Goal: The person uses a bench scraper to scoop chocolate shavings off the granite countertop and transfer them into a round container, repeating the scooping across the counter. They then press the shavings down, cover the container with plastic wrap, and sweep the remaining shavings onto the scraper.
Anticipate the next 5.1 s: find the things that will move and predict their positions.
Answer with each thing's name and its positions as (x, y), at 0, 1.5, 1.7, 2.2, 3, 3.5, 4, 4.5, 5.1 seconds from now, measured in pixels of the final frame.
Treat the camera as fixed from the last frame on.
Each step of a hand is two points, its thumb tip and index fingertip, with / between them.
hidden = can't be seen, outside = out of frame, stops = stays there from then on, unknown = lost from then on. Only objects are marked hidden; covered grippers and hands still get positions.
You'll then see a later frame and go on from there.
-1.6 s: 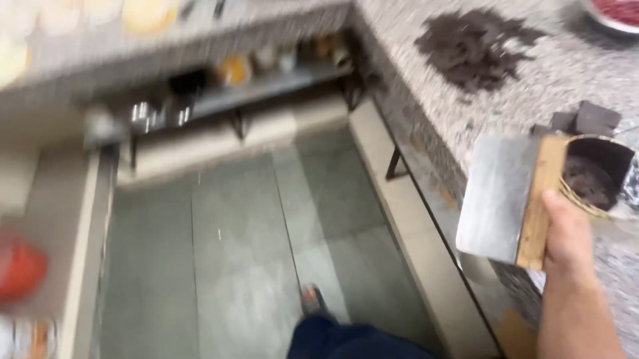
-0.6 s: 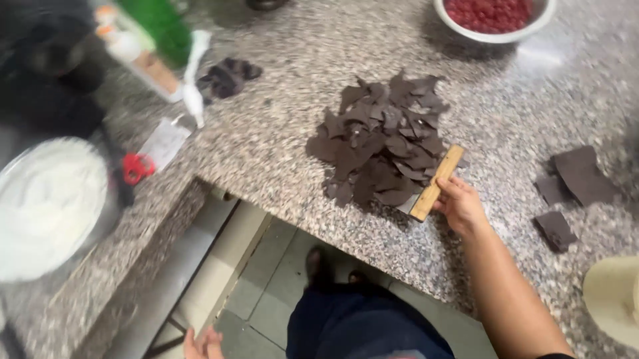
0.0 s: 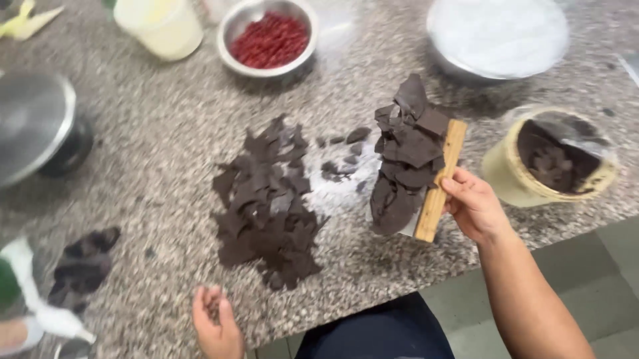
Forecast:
bench scraper with wooden handle: (424, 177) outside outside outside (581, 108) outside (609, 122) (473, 188) (432, 174)
left hand: (223, 298)/(201, 286) (486, 90)/(493, 88) (476, 94)/(491, 93) (470, 100)/(482, 100) (504, 253)/(504, 231) (473, 234)/(481, 217) (347, 208)/(342, 195) (237, 279)/(219, 279) (214, 312)/(198, 311)
right hand: (446, 176)/(435, 168) (636, 126)/outside outside outside (627, 132)/outside outside outside (496, 227)/(492, 192) (462, 193)/(456, 160)

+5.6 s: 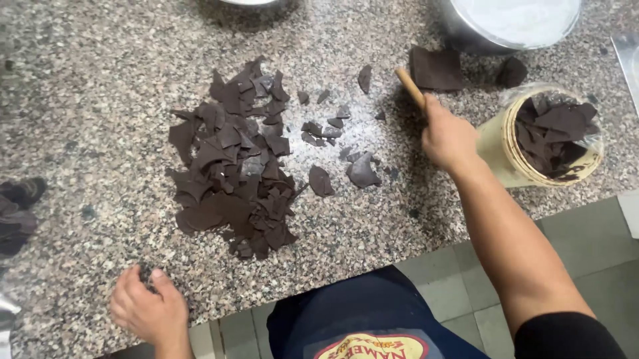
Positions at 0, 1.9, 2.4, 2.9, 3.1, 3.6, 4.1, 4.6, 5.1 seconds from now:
bench scraper with wooden handle: (412, 95) hidden hidden (425, 191) (544, 164) outside (609, 147) (577, 143) (606, 158)
round cream plastic container: (541, 140) (541, 140) (541, 140) (541, 140) (541, 140) (556, 173) (509, 187) (488, 193) (488, 193)
large square chocolate slab: (436, 69) (497, 89) stops

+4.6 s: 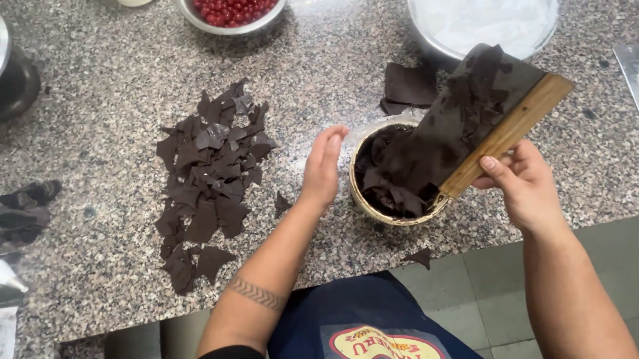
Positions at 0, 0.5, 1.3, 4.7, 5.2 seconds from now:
bench scraper with wooden handle: (479, 125) (493, 135) (542, 223) (504, 257) (341, 229)
round cream plastic container: (397, 174) (397, 174) (384, 153) (396, 162) (396, 162)
left hand: (336, 139)/(344, 133) (354, 133)/(365, 119) (341, 203)/(346, 193) (323, 245)/(311, 227) (169, 248)/(162, 231)
right hand: (487, 158)/(487, 148) (499, 176)/(509, 157) (565, 242)/(557, 233) (544, 272)/(534, 258) (354, 235)/(357, 232)

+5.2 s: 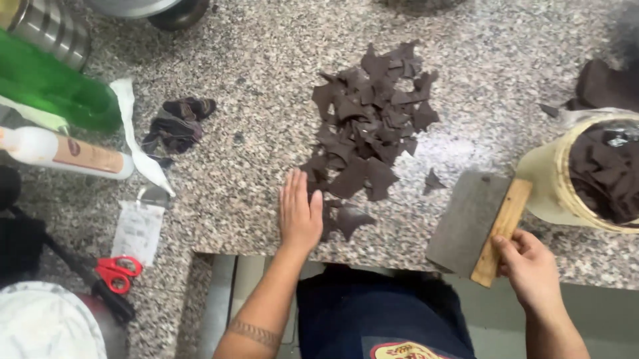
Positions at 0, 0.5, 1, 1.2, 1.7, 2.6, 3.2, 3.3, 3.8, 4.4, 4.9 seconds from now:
bench scraper with wooden handle: (479, 225) (367, 166) (451, 144) (594, 137) outside outside (491, 187) (478, 198) (375, 181) (536, 154) outside
pile of chocolate shavings: (369, 130) (365, 106) (365, 94) stops
left hand: (318, 195)/(311, 177) (332, 167)/(328, 149) (327, 177)/(328, 153) (342, 181)/(344, 157) (428, 195)/(423, 166) (324, 202)/(311, 175) (381, 192)/(358, 155) (340, 182)/(314, 150) (367, 166)/(354, 143) (320, 183)/(309, 162) (333, 185)/(318, 168)
right hand: (499, 237)/(496, 234) (380, 168)/(374, 167) (475, 164)/(462, 158) (619, 170)/(606, 163) outside outside (510, 219)/(507, 203) (498, 217)/(495, 207) (375, 181)/(372, 176) (566, 187)/(559, 175) outside

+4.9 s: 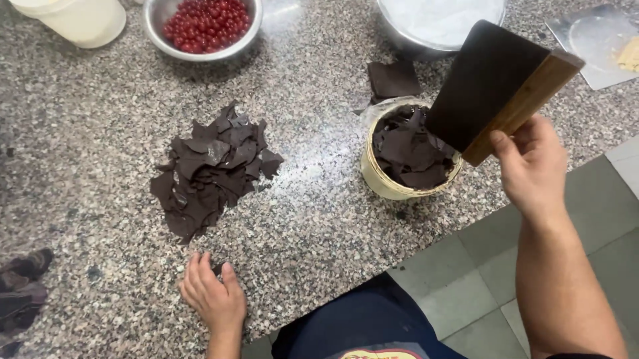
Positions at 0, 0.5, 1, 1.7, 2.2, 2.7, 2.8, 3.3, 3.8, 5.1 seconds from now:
bench scraper with wooden handle: (499, 92) (451, 118) (456, 103) (458, 146) (317, 135) (335, 164) (336, 164) (340, 168) (341, 168) (335, 191)
right hand: (496, 134)/(505, 120) (468, 156)/(480, 136) (463, 149)/(473, 123) (471, 186)/(486, 165) (333, 165)/(334, 138) (356, 205)/(352, 162) (358, 208)/(356, 163) (358, 211)/(353, 164) (353, 209)/(353, 166) (355, 238)/(341, 184)

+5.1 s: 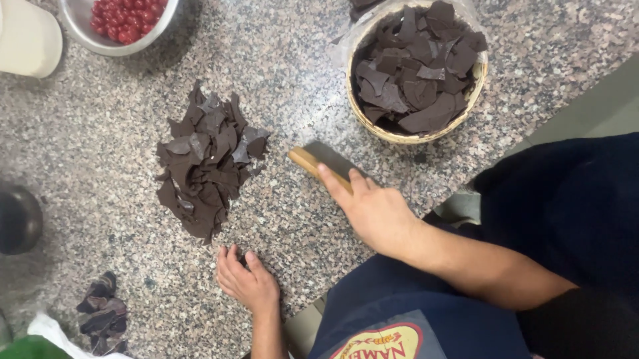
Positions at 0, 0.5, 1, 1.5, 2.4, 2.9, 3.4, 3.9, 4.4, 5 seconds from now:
bench scraper with wooden handle: (327, 170) (304, 133) (317, 115) (293, 252) (192, 176) (153, 163) (276, 119) (158, 264) (212, 239) (232, 250)
pile of chocolate shavings: (208, 162) (208, 162) (208, 162) (208, 162) (236, 162) (297, 164) (313, 172) (331, 182) stops
left hand: (253, 254)/(236, 247) (253, 254)/(236, 248) (259, 255)/(242, 248) (302, 262)/(285, 244) (204, 200)/(180, 184) (153, 177)/(138, 166) (260, 144)/(259, 114) (154, 286)/(134, 275) (213, 283)/(185, 264) (234, 299)/(200, 281)
right hand: (366, 213)/(330, 162) (335, 166)/(307, 123) (338, 149)/(315, 105) (323, 256)/(280, 252) (399, 198)/(399, 186) (394, 201)/(390, 186) (398, 205)/(391, 188) (401, 198)/(398, 187) (408, 201)/(405, 194) (384, 181)/(374, 166)

